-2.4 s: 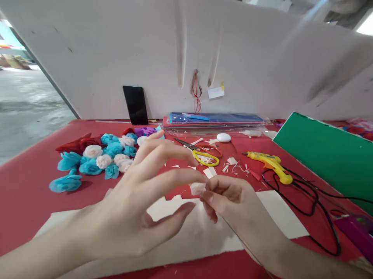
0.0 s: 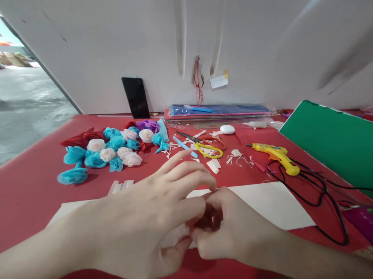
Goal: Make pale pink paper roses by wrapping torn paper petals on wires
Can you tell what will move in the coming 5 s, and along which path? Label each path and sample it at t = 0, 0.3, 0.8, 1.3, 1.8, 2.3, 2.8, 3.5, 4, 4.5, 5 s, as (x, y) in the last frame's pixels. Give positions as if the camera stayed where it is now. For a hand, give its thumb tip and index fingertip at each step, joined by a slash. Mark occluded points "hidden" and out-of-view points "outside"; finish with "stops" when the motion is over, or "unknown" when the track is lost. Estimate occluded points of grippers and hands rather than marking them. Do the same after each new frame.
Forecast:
pale pink paper rose on wire stem: (184, 232) (184, 232) (192, 209) (195, 194) (198, 196) (196, 188) (199, 180) (193, 184) (193, 179) (190, 190) (185, 197)
left hand: (184, 228)/(195, 233) (182, 226)/(190, 236) (181, 197)/(199, 211) (184, 192)/(206, 194) (185, 187)/(204, 194) (186, 187)/(208, 187) (190, 182)/(206, 172) (188, 182)/(208, 182) (190, 176)/(204, 178) (188, 186)/(196, 195) (181, 193)/(189, 204)
right hand: (185, 246)/(197, 242) (186, 248)/(198, 244) (191, 210)/(195, 215) (187, 197)/(196, 206) (189, 204)/(199, 209) (190, 200)/(196, 206) (196, 187)/(197, 196) (193, 183)/(191, 206) (194, 188)/(197, 215) (199, 199)/(205, 226) (194, 209)/(201, 223)

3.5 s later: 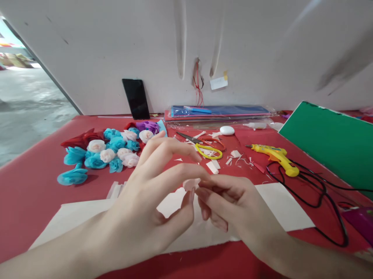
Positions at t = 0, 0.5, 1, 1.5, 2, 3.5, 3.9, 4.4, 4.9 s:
pale pink paper rose on wire stem: (192, 185) (192, 180) (189, 191) (184, 198) (187, 203) (193, 201) (209, 192) (209, 229) (208, 238)
left hand: (187, 183)/(207, 183) (189, 177)/(203, 179) (187, 187)/(195, 196) (181, 194)/(188, 205) (182, 197)/(188, 214) (172, 200)/(206, 199) (180, 171)/(203, 194) (195, 180)/(202, 210) (213, 215)/(200, 216)
right hand: (192, 184)/(190, 207) (193, 189)/(196, 216) (198, 200)/(204, 227) (194, 210)/(200, 224) (191, 207)/(193, 221) (191, 207)/(195, 211) (214, 190)/(202, 203) (211, 222)/(207, 227) (213, 231)/(209, 228)

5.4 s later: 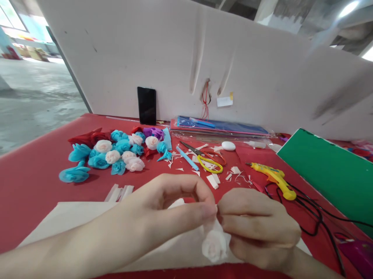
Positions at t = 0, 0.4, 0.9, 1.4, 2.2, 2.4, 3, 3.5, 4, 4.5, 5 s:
pale pink paper rose on wire stem: (214, 243) (218, 240) (213, 228) (195, 195) (189, 201) (189, 201) (189, 201) (190, 201) (189, 201) (192, 199) (223, 216)
pale pink torn paper petal: hidden hidden hidden (158, 198) (138, 200) (138, 200) (136, 202) (133, 200) (132, 199) (131, 199) (162, 203)
left hand: (220, 208)/(204, 223) (219, 212)/(208, 235) (193, 157)/(208, 177) (163, 183)/(167, 192) (135, 196)/(137, 207) (139, 194)/(134, 207) (133, 193)/(140, 202) (131, 195)/(131, 200) unknown
right hand: (218, 230)/(214, 239) (214, 229)/(206, 240) (210, 222)/(196, 225) (195, 203)/(196, 216) (190, 207)/(188, 212) (190, 208)/(189, 214) (190, 207)/(189, 214) (190, 206)/(189, 213) (191, 206)/(191, 213) (193, 205)/(195, 214) (229, 220)/(216, 241)

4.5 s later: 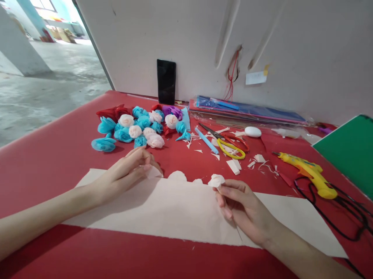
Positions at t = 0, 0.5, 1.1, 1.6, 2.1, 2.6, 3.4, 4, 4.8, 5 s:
pale pink paper rose on wire stem: (216, 181) (272, 205) (253, 205) (241, 190) (235, 181) (235, 187) (233, 189) (238, 180) (241, 182) (234, 183)
pale pink torn paper petal: (153, 172) (189, 180) (238, 175) (234, 175) hidden hidden (226, 173) hidden hidden hidden
left hand: (150, 163)/(151, 171) (171, 176)/(182, 194) (256, 209)/(264, 212) (260, 199)/(260, 235) (244, 186)/(239, 222) (243, 193)/(242, 232) (238, 192)/(252, 206) (239, 185)/(241, 219) (248, 189)/(245, 219) (241, 183)/(239, 214)
right hand: (217, 188)/(218, 196) (287, 213)/(259, 231) (267, 210)/(248, 235) (247, 194)/(244, 221) (250, 184)/(238, 215) (246, 196)/(240, 220) (229, 201)/(225, 214) (238, 190)/(243, 225) (243, 197)/(240, 214) (234, 190)/(234, 221)

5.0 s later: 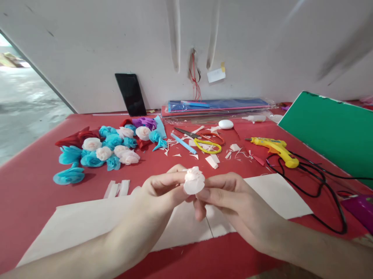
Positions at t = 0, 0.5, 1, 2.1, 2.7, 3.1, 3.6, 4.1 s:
pale pink paper rose on wire stem: (194, 181) (195, 177) (211, 181) (207, 188) (231, 171) (219, 221) (211, 216) (207, 199)
pale pink torn paper petal: hidden hidden (187, 172) (186, 180) (190, 168) (195, 176) (205, 187) (203, 179)
left hand: (201, 179)/(203, 208) (198, 179)/(202, 184) (204, 189)/(210, 196) (206, 188)/(207, 194) (190, 170)/(188, 144) (194, 180)/(206, 186) (196, 187)/(212, 197) (195, 180)/(197, 197)
right hand: (193, 188)/(194, 216) (202, 188)/(208, 216) (206, 191)/(201, 219) (207, 196)/(202, 227) (219, 177)/(202, 180) (216, 203)/(204, 193) (212, 203)/(199, 198) (212, 189)/(210, 200)

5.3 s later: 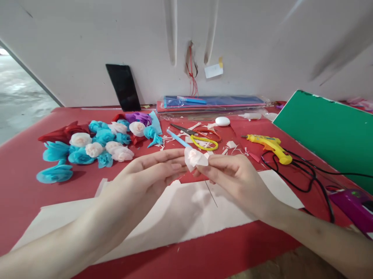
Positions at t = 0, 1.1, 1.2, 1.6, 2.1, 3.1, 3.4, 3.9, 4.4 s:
pale pink paper rose on wire stem: (196, 159) (202, 192) (204, 198) (211, 225) (209, 216) (204, 193) (205, 161) (204, 162) (200, 174)
pale pink torn paper petal: (189, 156) (198, 172) (199, 175) (208, 198) (207, 193) (199, 176) (196, 164) (194, 169) (189, 177)
left hand: (185, 159)/(194, 155) (199, 197)/(198, 172) (195, 196)/(202, 173) (198, 220)/(205, 211) (201, 215)/(202, 196) (199, 206)/(198, 187) (191, 168)/(197, 164) (196, 176)/(199, 192) (200, 184)/(199, 200)
right hand: (194, 168)/(191, 184) (201, 192)/(203, 208) (204, 195)/(203, 209) (216, 217)/(207, 219) (210, 210)/(205, 221) (204, 195)/(203, 217) (200, 172)/(211, 204) (198, 179)/(194, 204) (192, 189)/(205, 221)

